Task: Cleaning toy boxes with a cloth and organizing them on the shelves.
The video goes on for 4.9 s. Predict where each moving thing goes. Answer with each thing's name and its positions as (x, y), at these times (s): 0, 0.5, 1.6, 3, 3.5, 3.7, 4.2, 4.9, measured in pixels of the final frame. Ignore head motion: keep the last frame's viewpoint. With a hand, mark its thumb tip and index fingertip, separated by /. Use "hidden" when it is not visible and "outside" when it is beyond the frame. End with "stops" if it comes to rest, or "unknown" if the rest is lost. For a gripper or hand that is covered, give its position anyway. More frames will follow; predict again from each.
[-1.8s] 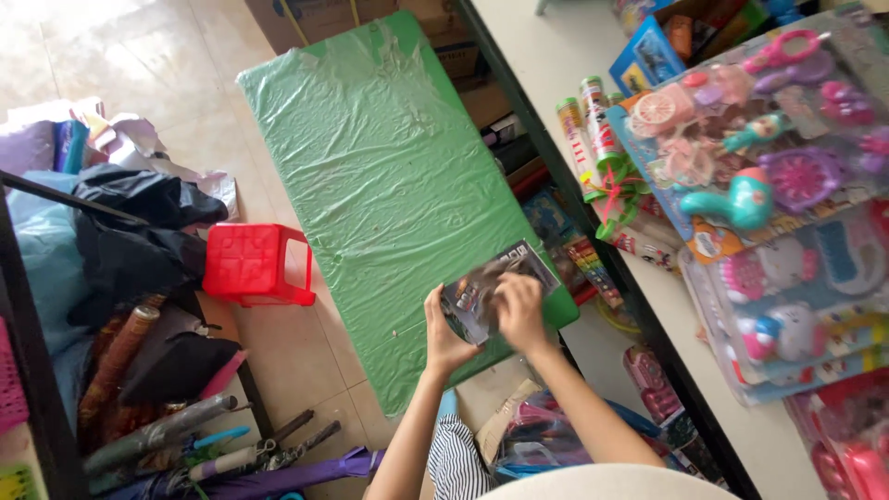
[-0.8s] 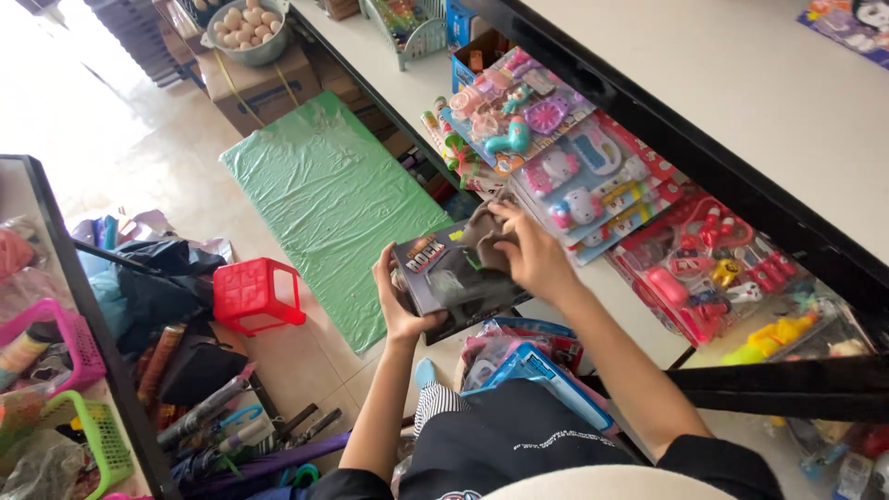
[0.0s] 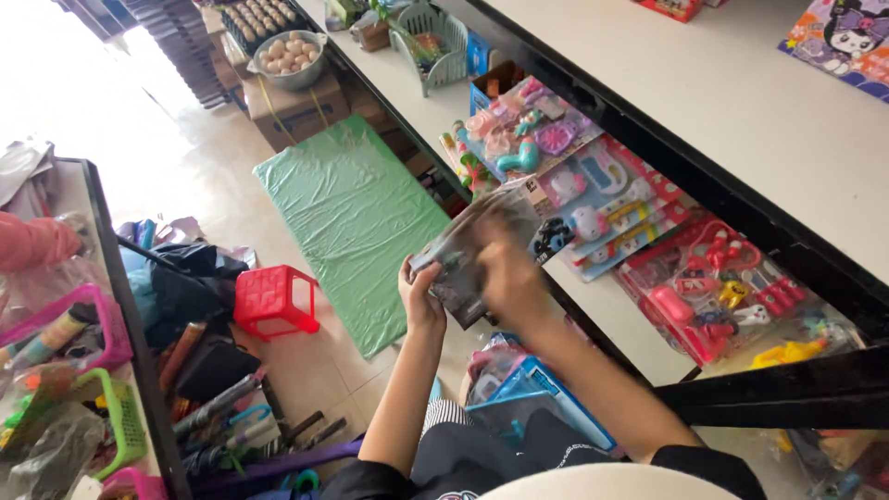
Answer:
grey ROCK toy car box: (486, 250) (489, 238) (457, 224) (489, 280) (495, 257) (485, 255) (468, 258) (462, 261)
brown cleaning cloth: (489, 233) (490, 241) (465, 271) (475, 253) (551, 217) (543, 219) (468, 203) (490, 220)
left hand: (432, 274)/(412, 254) (429, 259)/(434, 251) (397, 270)/(445, 246) (477, 295)/(436, 198) (462, 325)/(412, 213) (476, 298)/(417, 209) (472, 291)/(405, 212) (491, 291)/(440, 210)
right hand: (487, 264)/(483, 261) (496, 263)/(491, 259) (477, 294)/(464, 286) (497, 311)/(470, 231) (527, 272)/(528, 196) (519, 266)/(522, 198) (485, 221)/(466, 206) (498, 240)/(482, 226)

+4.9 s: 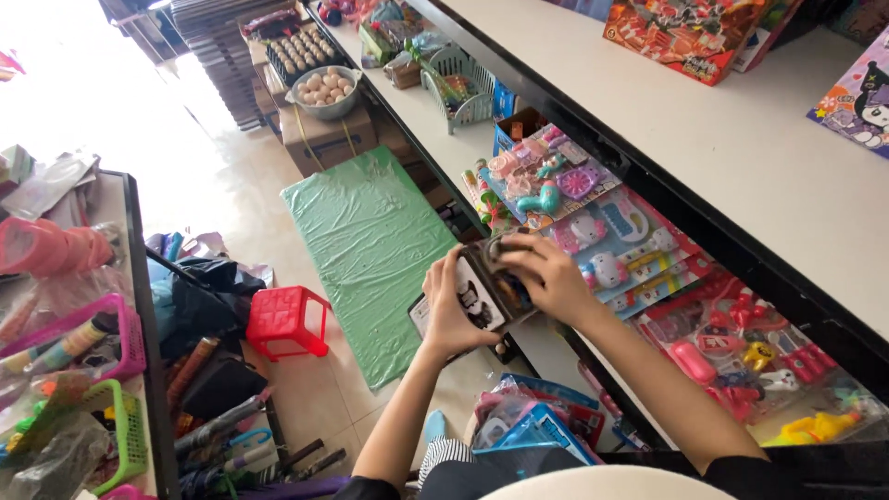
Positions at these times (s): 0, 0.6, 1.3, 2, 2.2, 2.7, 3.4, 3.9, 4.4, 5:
grey ROCK toy car box: (475, 294) (476, 303) (512, 274) (506, 265) (497, 274) (496, 281) (446, 326) (394, 322) (366, 293) (387, 243)
brown cleaning cloth: (506, 258) (523, 288) (599, 246) (476, 240) (532, 228) (494, 268) (505, 285) (469, 310) (416, 287) hidden
left hand: (500, 327)/(459, 244) (506, 341)/(496, 245) (458, 332)/(424, 245) (487, 326)/(429, 259) (487, 326)/(435, 256) (493, 344)/(483, 284) (445, 392)/(426, 328) (373, 350)/(343, 336) (346, 324)/(367, 305) (402, 300)/(419, 285)
right hand: (512, 277)/(498, 263) (530, 339)/(503, 247) (629, 220)/(591, 210) (477, 277)/(459, 254) (527, 233)/(522, 207) (503, 272)/(488, 258) (470, 270)/(460, 265) (453, 287)/(458, 284) (418, 274)/(425, 272) (406, 289)/(431, 252)

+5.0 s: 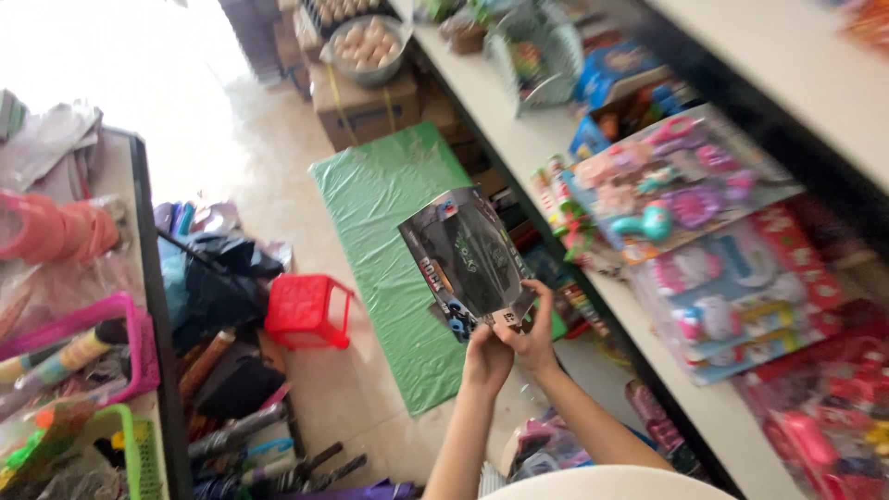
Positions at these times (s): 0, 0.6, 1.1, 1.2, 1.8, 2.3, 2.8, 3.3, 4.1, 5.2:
grey ROCK toy car box: (467, 261) (760, 401) outside outside outside outside outside outside outside outside
left hand: (481, 333)/(496, 311) (666, 420)/(672, 290) outside outside outside outside outside outside unknown
right hand: (496, 330)/(527, 282) outside outside outside unknown

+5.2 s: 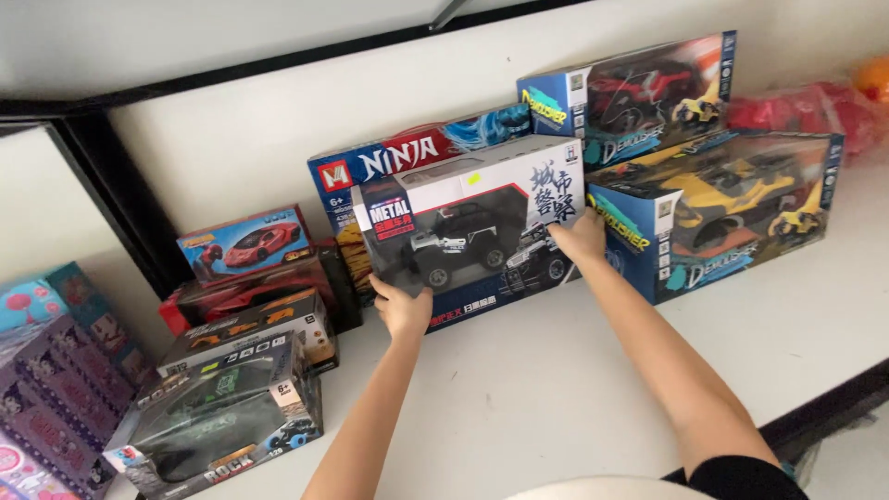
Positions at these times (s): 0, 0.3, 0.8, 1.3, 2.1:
white and blue METAL toy police jeep box: (472, 233) (473, 240) (488, 254) (503, 299) outside
left hand: (429, 291)/(366, 278) (417, 281)/(361, 283) (402, 299)/(346, 308) (358, 319)/(352, 296) outside/(240, 481)
right hand: (551, 226)/(585, 209) (563, 232)/(594, 221) (607, 260)/(645, 239) (666, 288)/(649, 256) outside

